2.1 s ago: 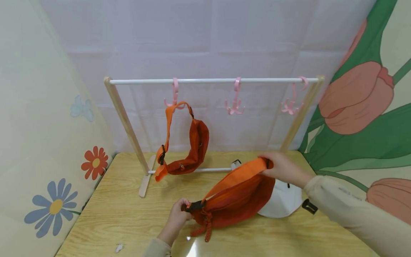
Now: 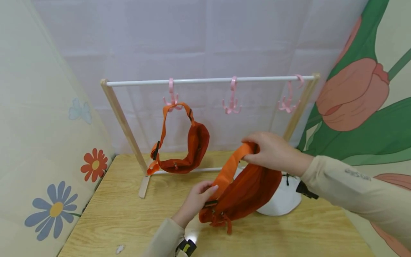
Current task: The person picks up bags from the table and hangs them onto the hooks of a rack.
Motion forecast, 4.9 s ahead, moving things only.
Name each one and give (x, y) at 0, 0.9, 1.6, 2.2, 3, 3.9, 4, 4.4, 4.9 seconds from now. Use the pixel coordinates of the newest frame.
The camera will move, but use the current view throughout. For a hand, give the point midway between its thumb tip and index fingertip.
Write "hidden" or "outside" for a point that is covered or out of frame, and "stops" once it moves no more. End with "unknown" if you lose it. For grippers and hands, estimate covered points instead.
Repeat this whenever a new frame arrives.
orange waist bag: (246, 193) (233, 198) (227, 204) (223, 199) (226, 177) (226, 164) (226, 163) (225, 158) (223, 153)
left hand: (220, 189) (202, 184) (202, 184) (192, 168) (194, 147) (196, 129) (196, 128) (195, 122) (193, 116)
right hand: (244, 151) (255, 161) (257, 166) (258, 164) (259, 142) (259, 123) (259, 122) (258, 114) (256, 107)

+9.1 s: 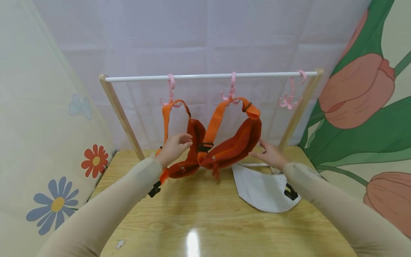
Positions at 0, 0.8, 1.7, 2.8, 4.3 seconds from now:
orange waist bag: (235, 148) (229, 140) stops
left hand: (193, 140) (192, 146) (190, 162) (190, 175) (190, 186)
right hand: (256, 145) (259, 152) (263, 162) (261, 171) (263, 181)

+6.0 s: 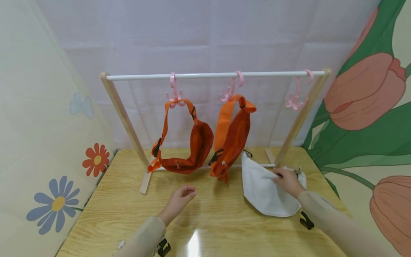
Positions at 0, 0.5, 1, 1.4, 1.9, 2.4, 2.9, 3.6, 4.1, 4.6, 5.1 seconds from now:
white waist bag: (271, 191) (269, 188) (266, 185) (263, 183) (258, 183) (251, 186) (245, 191) (236, 193) (237, 200) (235, 200) (233, 198)
left hand: (198, 194) (201, 194) (205, 195) (208, 192) (217, 188) (230, 187) (226, 189) (209, 181) (210, 181) (206, 183) (200, 190)
right hand: (276, 179) (278, 177) (278, 175) (276, 174) (273, 174) (264, 178) (257, 185) (252, 179) (246, 189) (246, 187) (256, 171)

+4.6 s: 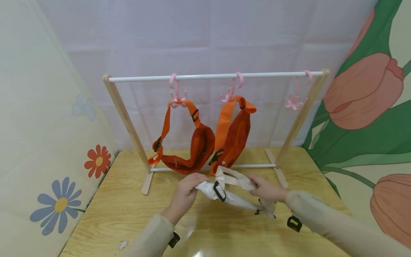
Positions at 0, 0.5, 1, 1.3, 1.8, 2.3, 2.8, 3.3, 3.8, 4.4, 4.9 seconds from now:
white waist bag: (236, 199) (234, 197) (233, 197) (234, 198) (237, 199) (239, 199) (244, 198) (246, 200) (244, 202) (235, 202) (236, 206)
left hand: (207, 183) (201, 190) (202, 195) (204, 198) (207, 204) (207, 206) (196, 194) (208, 180) (225, 164) (218, 163) (219, 168)
right hand: (247, 186) (256, 171) (264, 151) (264, 146) (260, 140) (253, 141) (252, 143) (251, 147) (250, 150) (250, 156) (250, 157)

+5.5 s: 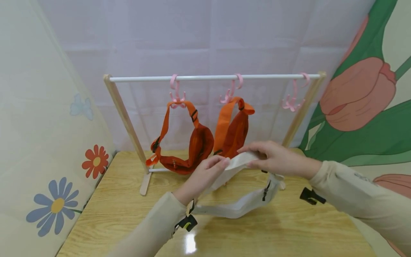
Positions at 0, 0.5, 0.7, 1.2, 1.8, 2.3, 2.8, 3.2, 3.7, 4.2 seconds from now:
white waist bag: (239, 207) (239, 210) (242, 209) (250, 210) (257, 204) (262, 188) (267, 181) (271, 175) (272, 169) (275, 163)
left hand: (232, 164) (235, 169) (237, 169) (237, 164) (252, 156) (256, 137) (264, 130) (268, 124) (267, 119) (270, 115)
right hand: (243, 160) (252, 163) (257, 164) (267, 159) (275, 153) (287, 140) (304, 124) (310, 111) (311, 102) (315, 97)

